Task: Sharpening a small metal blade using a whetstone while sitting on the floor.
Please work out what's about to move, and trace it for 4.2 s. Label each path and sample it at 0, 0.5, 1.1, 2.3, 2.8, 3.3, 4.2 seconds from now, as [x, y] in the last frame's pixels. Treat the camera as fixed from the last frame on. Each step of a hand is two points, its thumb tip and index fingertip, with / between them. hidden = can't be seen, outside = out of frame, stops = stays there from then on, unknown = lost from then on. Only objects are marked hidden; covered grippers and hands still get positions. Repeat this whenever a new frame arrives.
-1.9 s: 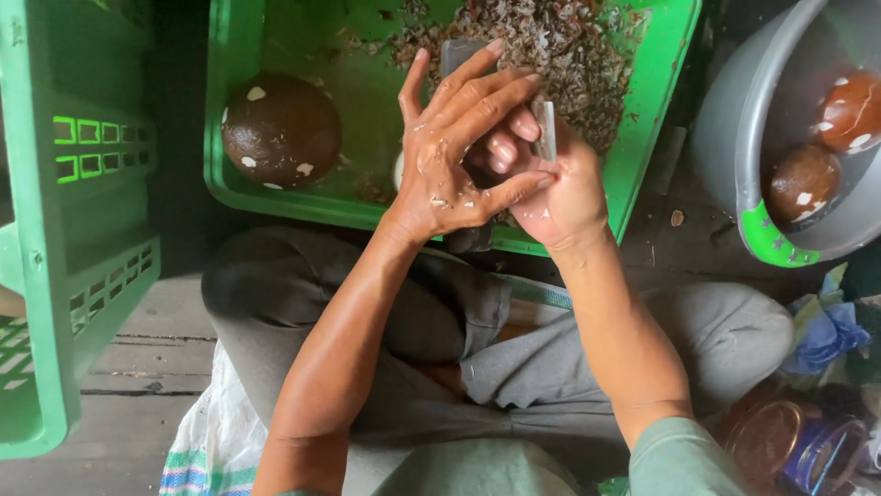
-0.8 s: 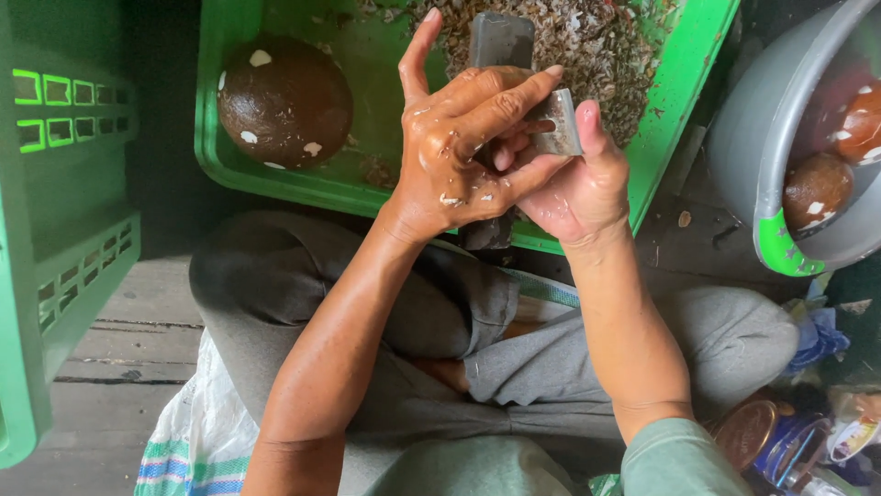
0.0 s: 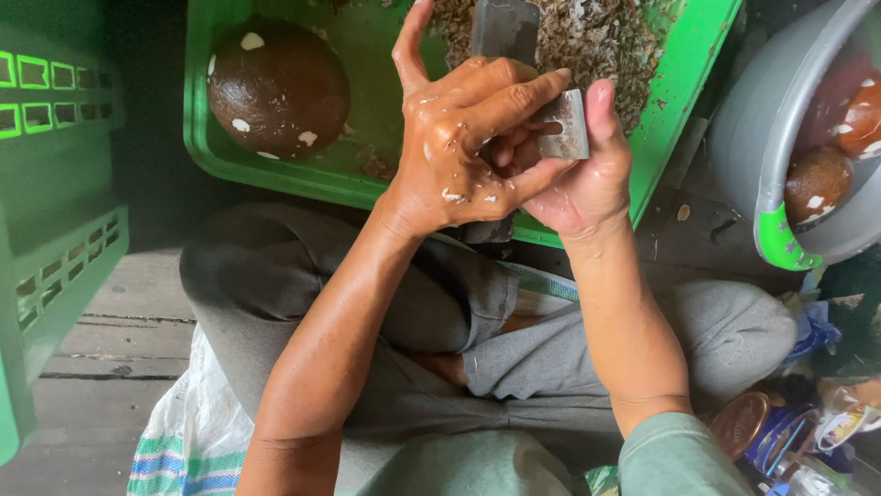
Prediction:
small metal blade: [563, 127] [535, 80] [531, 83] [546, 96] [542, 94] [539, 92] [601, 62]
left hand: [572, 148]/[568, 82] [554, 113]/[526, 42] [558, 97]/[492, 117] [491, 48]/[485, 98] [520, 93]/[520, 91] [517, 92]/[510, 89] [557, 165]/[469, 27]
right hand: [608, 86]/[514, 134] [522, 129]/[540, 61] [538, 107]/[530, 99] [544, 107]/[535, 113] [541, 107]/[530, 100] [542, 104]/[532, 107] [612, 82]/[609, 49]

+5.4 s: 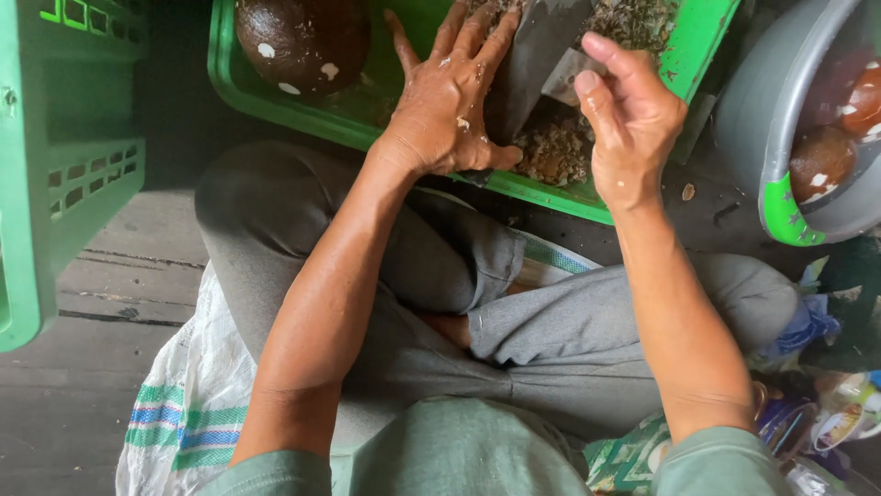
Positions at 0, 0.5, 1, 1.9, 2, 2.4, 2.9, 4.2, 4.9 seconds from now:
small metal blade: [571, 77] [551, 63] [541, 66] hidden hidden hidden hidden [575, 106] [580, 72]
left hand: [512, 164]/[513, 7] [515, 165]/[515, 8] [515, 165]/[512, 11] [509, 158]/[513, 16] [515, 161]/[515, 10] [511, 152]/[514, 9] [578, 151]/[605, 22] [580, 145]/[589, 69] [610, 97]/[521, 85]
right hand: [584, 76]/[590, 45] [560, 57]/[577, 41] [549, 103]/[538, 49] [537, 114]/[520, 75] [573, 56]/[566, 25] [539, 97]/[515, 67] [613, 86]/[605, 51] [604, 88]/[559, 90] [573, 99]/[570, 68]

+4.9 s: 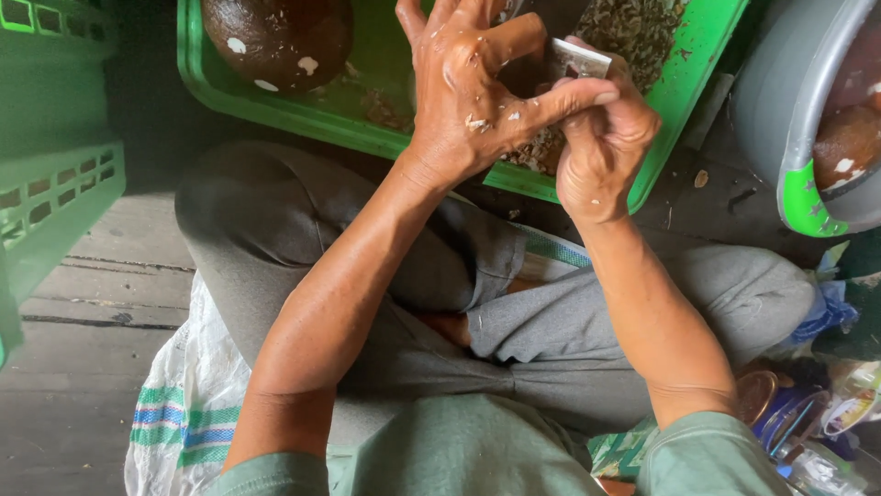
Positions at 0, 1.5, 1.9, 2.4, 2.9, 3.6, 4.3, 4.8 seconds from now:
small metal blade: [578, 63] hidden hidden hidden hidden [635, 81] [596, 55] hidden
left hand: [610, 94]/[512, 80] [495, 157]/[524, 6] [493, 155]/outside [499, 156]/outside [509, 186]/outside [487, 152]/[504, 52] [488, 155]/[502, 43] [486, 156]/[496, 43]
right hand: [571, 93]/[569, 56] [557, 86]/[543, 64] [536, 109]/[515, 85] [588, 36]/[574, 20] outside/[871, 44] [595, 85]/[589, 82] [615, 64]/[620, 34] [565, 67]/[560, 49]

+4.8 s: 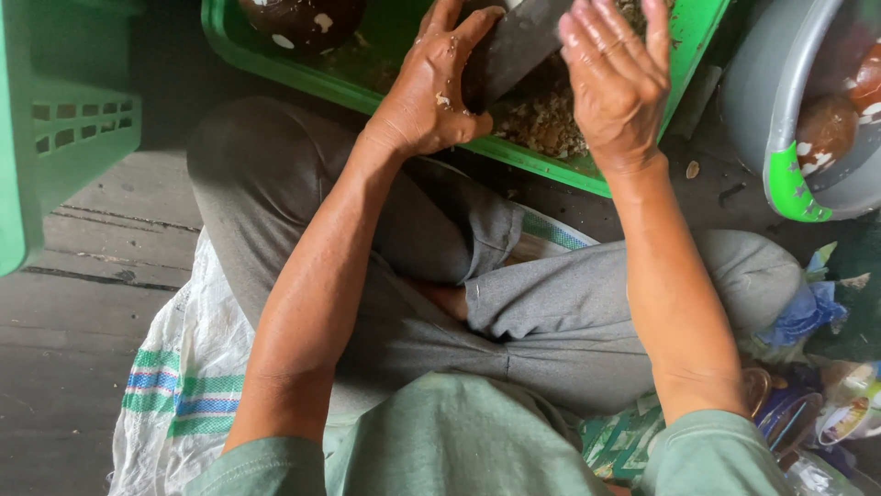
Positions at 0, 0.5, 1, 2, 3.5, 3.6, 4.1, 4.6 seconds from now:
small metal blade: hidden hidden hidden hidden hidden hidden [803, 3] [613, 27]
right hand: [563, 36]/[559, 18] [587, 28]/[579, 10] [588, 37]/[581, 12] [512, 101]/[494, 84] [811, 75]/[806, 57] [802, 88]/[822, 95] outside [636, 39]/outside

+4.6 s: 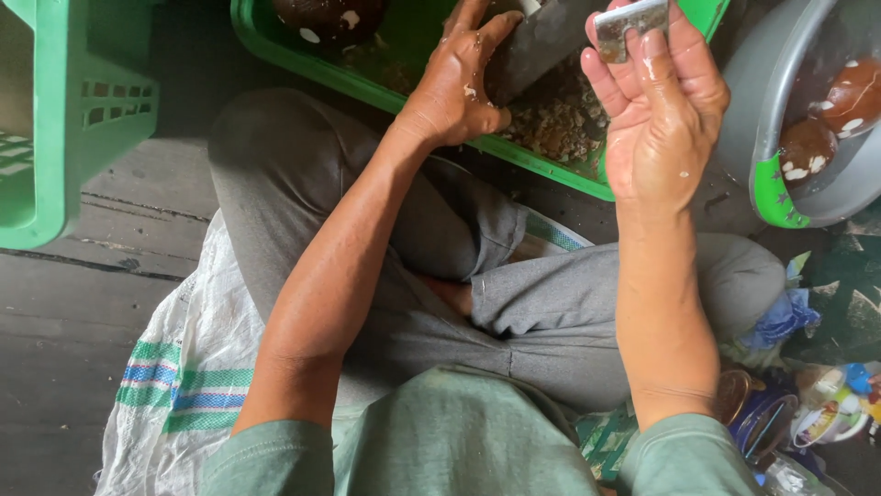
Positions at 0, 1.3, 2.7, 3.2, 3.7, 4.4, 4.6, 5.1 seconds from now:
left hand: [506, 120]/[518, 16] [508, 120]/[521, 19] [506, 114]/[526, 9] [508, 108]/[531, 4] [505, 108]/[531, 4] [495, 117]/[518, 9] [500, 116]/outside [514, 117]/[522, 16]
right hand: [653, 40]/outside [549, 86]/[529, 66] [585, 41]/[576, 24] [597, 37]/[591, 12] [599, 34]/[595, 11] [781, 126]/[789, 122] [838, 48]/[838, 35] [539, 75]/[533, 52]

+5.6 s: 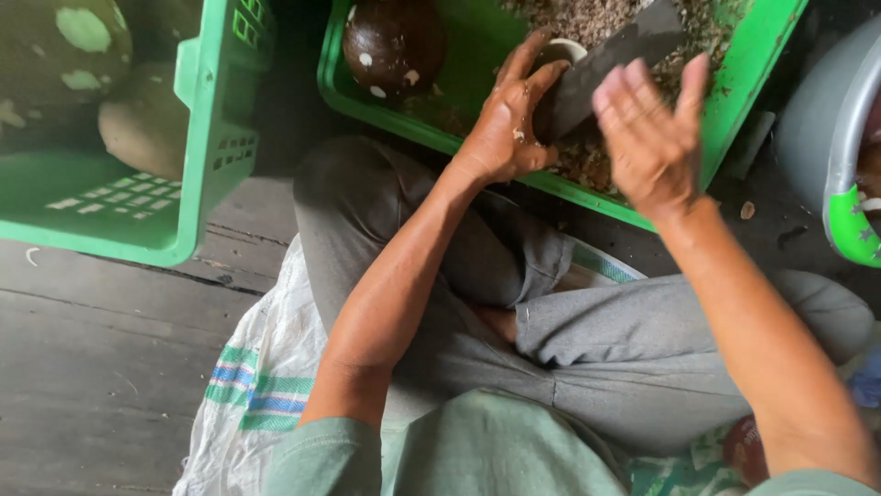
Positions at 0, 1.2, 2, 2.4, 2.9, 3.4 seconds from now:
right hand: [596, 110]/[593, 89] [599, 129]/[573, 111] [596, 114]/[580, 98] [578, 121]/[571, 107] [579, 121]/[571, 105] [743, 73]/[733, 42]

